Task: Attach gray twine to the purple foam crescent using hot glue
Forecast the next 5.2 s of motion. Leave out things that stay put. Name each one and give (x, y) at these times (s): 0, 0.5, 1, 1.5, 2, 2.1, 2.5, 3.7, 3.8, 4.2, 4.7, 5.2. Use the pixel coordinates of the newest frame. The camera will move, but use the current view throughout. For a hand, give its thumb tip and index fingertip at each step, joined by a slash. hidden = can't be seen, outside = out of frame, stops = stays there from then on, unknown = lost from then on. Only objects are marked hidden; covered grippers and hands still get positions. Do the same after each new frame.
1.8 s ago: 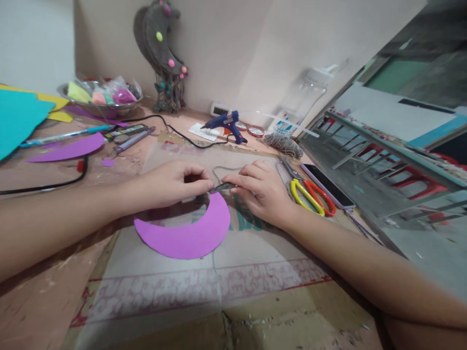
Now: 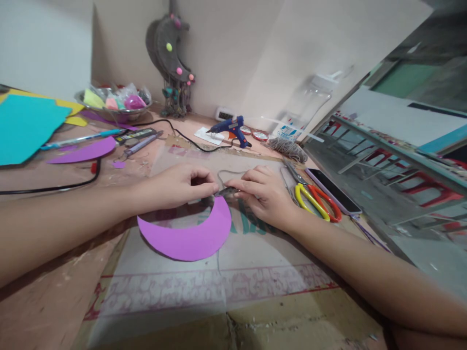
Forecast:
large purple foam crescent: (193, 243) (193, 244) (196, 243) (194, 242) (194, 242) (194, 242) (196, 241) (204, 231) (201, 232) (203, 234) (202, 242) (202, 238)
small metal snips: (231, 191) (230, 191) (231, 191) (230, 191) (230, 191) (230, 191) (234, 187) (250, 193) (247, 195) (246, 197) stops
left hand: (219, 188)/(213, 199) (218, 189)/(214, 198) (218, 188)/(214, 198) (219, 189)/(214, 198) (219, 188)/(214, 198) (218, 188)/(214, 197) (218, 188)/(215, 197) (218, 178)/(214, 188) (219, 178)/(214, 189) (222, 188)/(219, 193) (219, 184)/(214, 194) (222, 182)/(213, 190)
right hand: (235, 194)/(225, 183) (235, 192)/(225, 185) (234, 194)/(224, 182) (234, 195)/(224, 183) (234, 194)/(224, 185) (234, 194)/(225, 185) (237, 191)/(227, 177) (230, 195)/(228, 198) (227, 197)/(226, 201) (226, 200)/(228, 206) stops

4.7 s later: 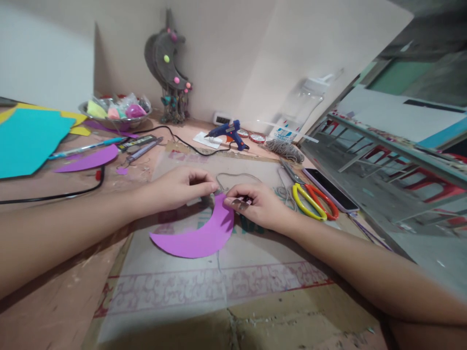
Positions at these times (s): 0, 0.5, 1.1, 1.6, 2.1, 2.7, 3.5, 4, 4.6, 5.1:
large purple foam crescent: (202, 242) (202, 239) (202, 239) (195, 243) (194, 246) (195, 247) (192, 247) stops
small metal snips: (243, 200) (243, 201) (243, 203) (249, 193) (241, 183) (227, 196) (226, 197) stops
right hand: (224, 203)/(227, 209) (226, 201)/(228, 207) (226, 202)/(227, 207) (233, 200)/(232, 192) (238, 190)/(230, 177) (231, 199)/(222, 188) stops

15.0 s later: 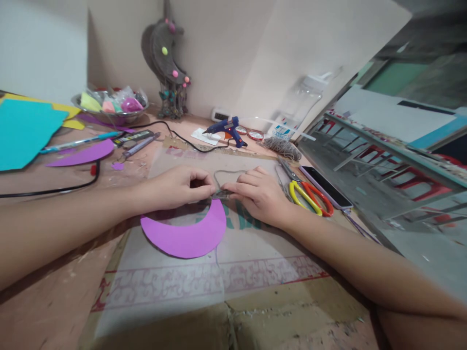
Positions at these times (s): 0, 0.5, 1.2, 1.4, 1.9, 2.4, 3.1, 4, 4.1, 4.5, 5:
large purple foam crescent: (191, 240) (193, 241) (191, 240) (193, 240) (202, 221) (204, 222) (202, 222) (199, 224) (198, 225) (197, 226) (196, 232)
small metal snips: (223, 194) (224, 194) (223, 195) (224, 195) (240, 189) (244, 189) (241, 189) (238, 190) (236, 191) (237, 191) (233, 187)
left hand: (215, 191)/(210, 200) (214, 191)/(210, 199) (214, 191)/(210, 199) (215, 191)/(209, 199) (217, 169)/(208, 182) (219, 175)/(210, 186) (219, 174)/(210, 187) (216, 174)/(208, 186) (214, 171)/(207, 186) (214, 178)/(211, 186) (214, 185)/(212, 193)
right hand: (230, 195)/(223, 189) (230, 196)/(222, 187) (229, 196)/(221, 190) (230, 196)/(222, 189) (224, 191)/(230, 200) (228, 190)/(239, 199) (227, 192)/(236, 200) (224, 193)/(228, 202) (223, 195)/(226, 201) (224, 196)/(227, 199) (233, 195)/(227, 181)

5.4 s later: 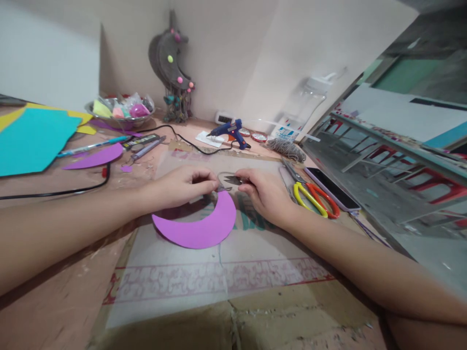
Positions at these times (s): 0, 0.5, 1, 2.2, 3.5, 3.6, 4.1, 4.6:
large purple foam crescent: (202, 232) (201, 236) (200, 236) (200, 236) (209, 224) (207, 226) (208, 226) (210, 232)
small metal snips: (234, 180) (232, 187) (231, 189) (230, 190) (245, 186) (244, 187) (246, 191) (244, 192)
left hand: (217, 186)/(215, 194) (218, 189)/(216, 198) (218, 189)/(214, 198) (217, 190)/(213, 198) (220, 175)/(214, 188) (221, 174)/(217, 186) (218, 183)/(225, 182) (217, 170)/(211, 182)
right hand: (238, 184)/(233, 177) (236, 187)/(232, 182) (234, 191)/(230, 184) (234, 192)/(230, 187) (229, 190)/(231, 199) (229, 191)/(232, 201) stops

